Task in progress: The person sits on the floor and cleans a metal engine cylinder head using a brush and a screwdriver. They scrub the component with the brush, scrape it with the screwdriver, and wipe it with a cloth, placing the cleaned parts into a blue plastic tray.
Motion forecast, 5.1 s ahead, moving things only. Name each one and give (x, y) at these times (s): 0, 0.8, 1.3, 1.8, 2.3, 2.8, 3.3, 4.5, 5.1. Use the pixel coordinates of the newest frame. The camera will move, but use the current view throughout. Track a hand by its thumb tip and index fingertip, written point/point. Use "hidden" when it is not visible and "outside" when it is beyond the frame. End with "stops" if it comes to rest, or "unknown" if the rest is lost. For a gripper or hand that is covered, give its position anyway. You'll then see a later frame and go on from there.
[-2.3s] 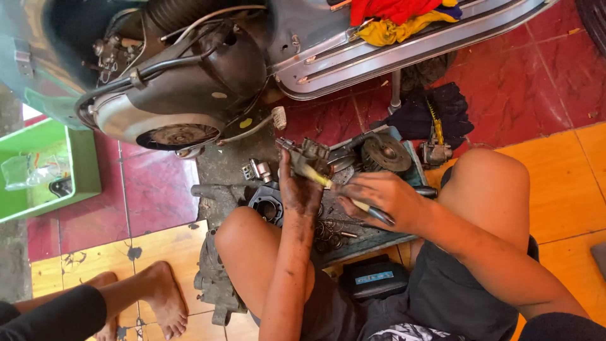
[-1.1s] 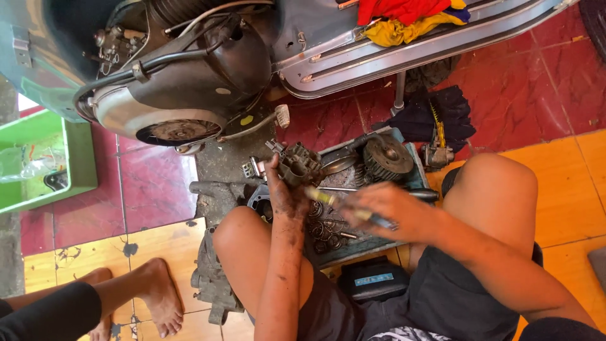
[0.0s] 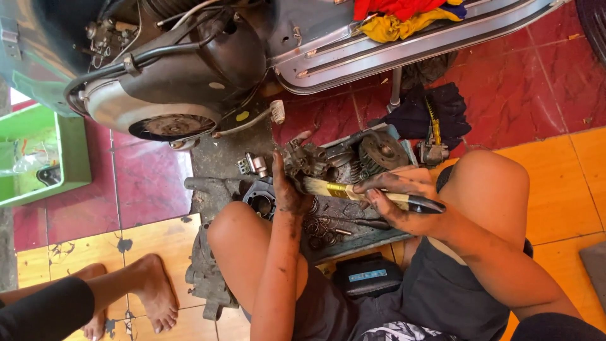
grimy metal engine part: (303, 161) (324, 170) (307, 171) (310, 174) (315, 174) (317, 180) (295, 180) (304, 172) (313, 177)
wooden paintbrush with black handle tip: (369, 196) (359, 203) (348, 218) (344, 223) (350, 206) (353, 223) (405, 203) (358, 207) (372, 198)
left hand: (272, 154)/(307, 130) (296, 161)/(323, 141) (309, 164)/(312, 147) (307, 172)/(312, 154) (294, 172)/(316, 153) (294, 175)/(317, 158) (267, 177)/(296, 161) (286, 182)/(317, 147) (296, 178)/(324, 151)
right hand: (366, 189)/(365, 195) (352, 205)/(352, 212) (349, 228)/(341, 212) (338, 232)/(329, 227) (346, 223)/(332, 212) (347, 233)/(339, 233) (415, 209)/(438, 181) (352, 219)/(347, 220) (365, 201)/(359, 208)

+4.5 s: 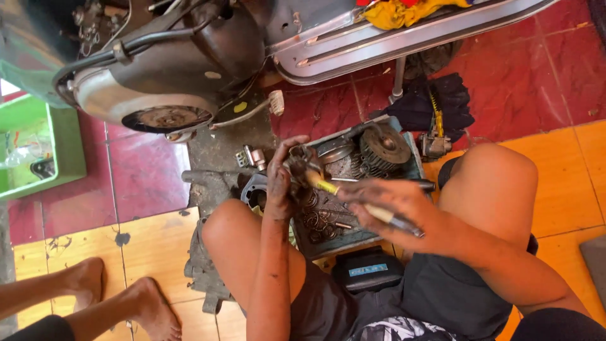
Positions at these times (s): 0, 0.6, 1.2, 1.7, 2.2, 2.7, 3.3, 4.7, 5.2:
grimy metal engine part: (303, 166) (313, 171) (304, 182) (298, 188) (310, 194) (319, 190) (329, 188) (336, 192) (329, 196)
wooden paintbrush with black handle tip: (360, 202) (375, 193) (389, 179) (377, 171) (386, 168) (363, 185) (367, 179) (371, 163) (393, 162)
left hand: (284, 176)/(316, 139) (294, 171)/(323, 143) (337, 207)/(303, 148) (330, 193)/(289, 162) (340, 197)/(299, 176) (344, 198)/(309, 183) (350, 193)/(325, 174) (320, 182)/(345, 168) (352, 219)/(324, 177)
right hand: (354, 214)/(348, 216) (368, 196)/(361, 204) (388, 177)/(373, 172) (372, 182)/(361, 177) (389, 173)/(376, 167) (348, 184)/(351, 186) (358, 176)/(372, 191) (363, 164)/(359, 163) (377, 164)/(362, 163)

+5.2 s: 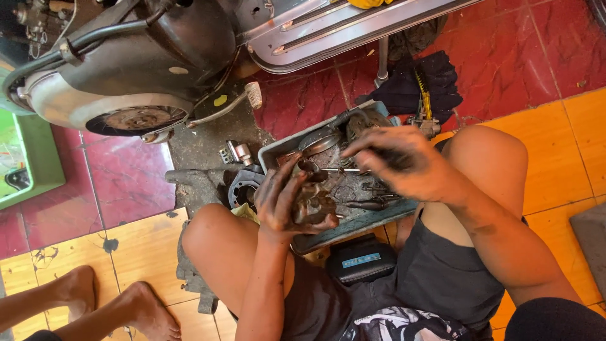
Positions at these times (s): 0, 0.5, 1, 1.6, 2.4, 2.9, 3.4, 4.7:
grimy metal engine part: (312, 194) (282, 177) (281, 188) (292, 160) (293, 164) (298, 161) (295, 157) (283, 145)
wooden paintbrush with black handle tip: (377, 156) (403, 134) (388, 216) (337, 221) (360, 175) (355, 181) (342, 205) (335, 182)
left hand: (338, 216)/(306, 175) (255, 183)/(288, 152) (248, 166)/(294, 154) (262, 141)/(303, 141) (275, 144)/(300, 152) (275, 144)/(299, 145) (272, 145)/(302, 142) (268, 144)/(285, 133)
right hand: (360, 159)/(344, 158) (424, 148)/(416, 138) (404, 250)/(382, 221) (341, 236)/(336, 230) (354, 239)/(351, 231) (363, 212)/(357, 196) (353, 225)/(340, 216) (337, 201)/(331, 190)

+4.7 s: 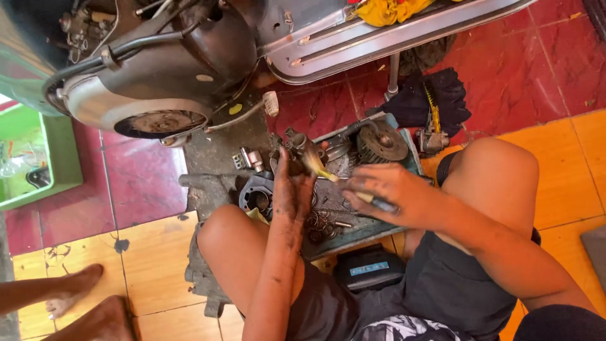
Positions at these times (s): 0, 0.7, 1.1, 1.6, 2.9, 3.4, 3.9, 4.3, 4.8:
grimy metal engine part: (296, 150) (302, 151) (302, 152) (306, 165) (294, 146) (296, 146) (307, 151) (305, 146) (288, 144)
wooden paintbrush with black handle tip: (347, 186) (377, 168) (389, 148) (392, 146) (399, 141) (377, 154) (362, 201) (347, 184) (352, 187)
left hand: (282, 149)/(298, 139) (277, 147)/(300, 137) (274, 149)/(308, 141) (271, 153)/(324, 138) (287, 153)/(296, 139) (286, 148)/(294, 165) (276, 150)/(300, 134) (274, 151)/(302, 135) (261, 151)/(283, 130)
right hand: (348, 204)/(343, 194) (371, 174)/(370, 176) (396, 163)/(393, 155) (391, 153)/(392, 136) (406, 142)/(395, 131) (385, 167)/(377, 153) (359, 219)/(356, 206) (352, 206)/(344, 193) (353, 210)/(352, 202)

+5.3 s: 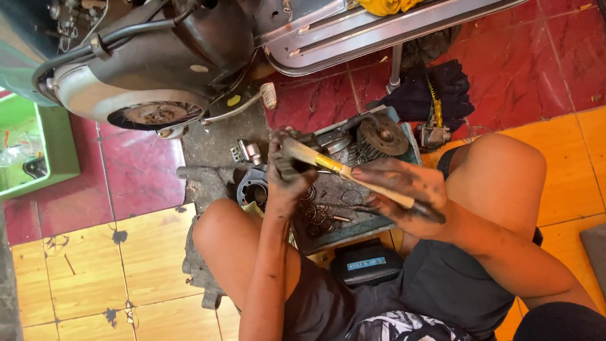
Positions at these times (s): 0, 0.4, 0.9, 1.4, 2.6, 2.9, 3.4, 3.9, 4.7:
grimy metal engine part: (289, 156) (305, 159) (318, 165) (324, 169) (332, 183) (323, 178) (310, 175) stops
wooden paintbrush with black handle tip: (358, 178) (361, 191) (365, 193) (374, 176) (401, 167) (416, 154) (408, 157) (407, 177) (397, 202)
left hand: (318, 172)/(291, 138) (327, 181)/(290, 131) (337, 186)/(310, 133) (337, 190)/(319, 143) (347, 195)/(322, 153) (334, 203)/(314, 146) (286, 175)/(324, 153) (291, 166)/(311, 150) (292, 162)/(325, 145)
right hand: (365, 202)/(360, 178) (383, 199)/(381, 184) (359, 210)/(353, 194) (375, 182)/(370, 168) (395, 168)/(402, 184) (412, 132)/(408, 154) (413, 147)/(394, 149) (390, 187)/(391, 176) (402, 237)/(388, 212)

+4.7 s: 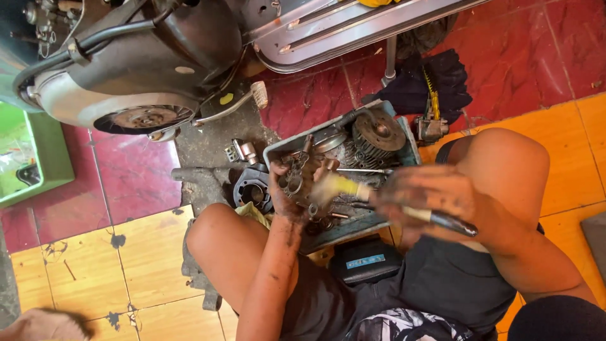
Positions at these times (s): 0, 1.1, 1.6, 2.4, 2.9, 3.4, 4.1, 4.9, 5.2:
grimy metal engine part: (302, 178) (301, 170) (292, 162) (307, 154) (304, 157) (296, 153) (308, 150) (292, 149) (296, 146)
wooden paintbrush with black handle tip: (390, 202) (372, 191) (360, 190) (362, 202) (344, 186) (355, 186) (363, 147) (348, 172) (347, 172)
left hand: (282, 165)/(314, 145) (280, 162)/(305, 146) (280, 156)/(303, 147) (279, 144)/(296, 148) (279, 144)/(303, 146) (264, 154)/(290, 147) (275, 148)/(304, 140) (260, 156)/(301, 145) (260, 156)/(297, 142)
right hand: (397, 237)/(382, 212) (389, 243)/(370, 212) (366, 236)/(357, 236) (344, 205)/(347, 203) (341, 199)/(342, 198) (339, 195)/(338, 195) (339, 171)/(347, 161) (354, 193)/(350, 184) (352, 193)/(347, 186)

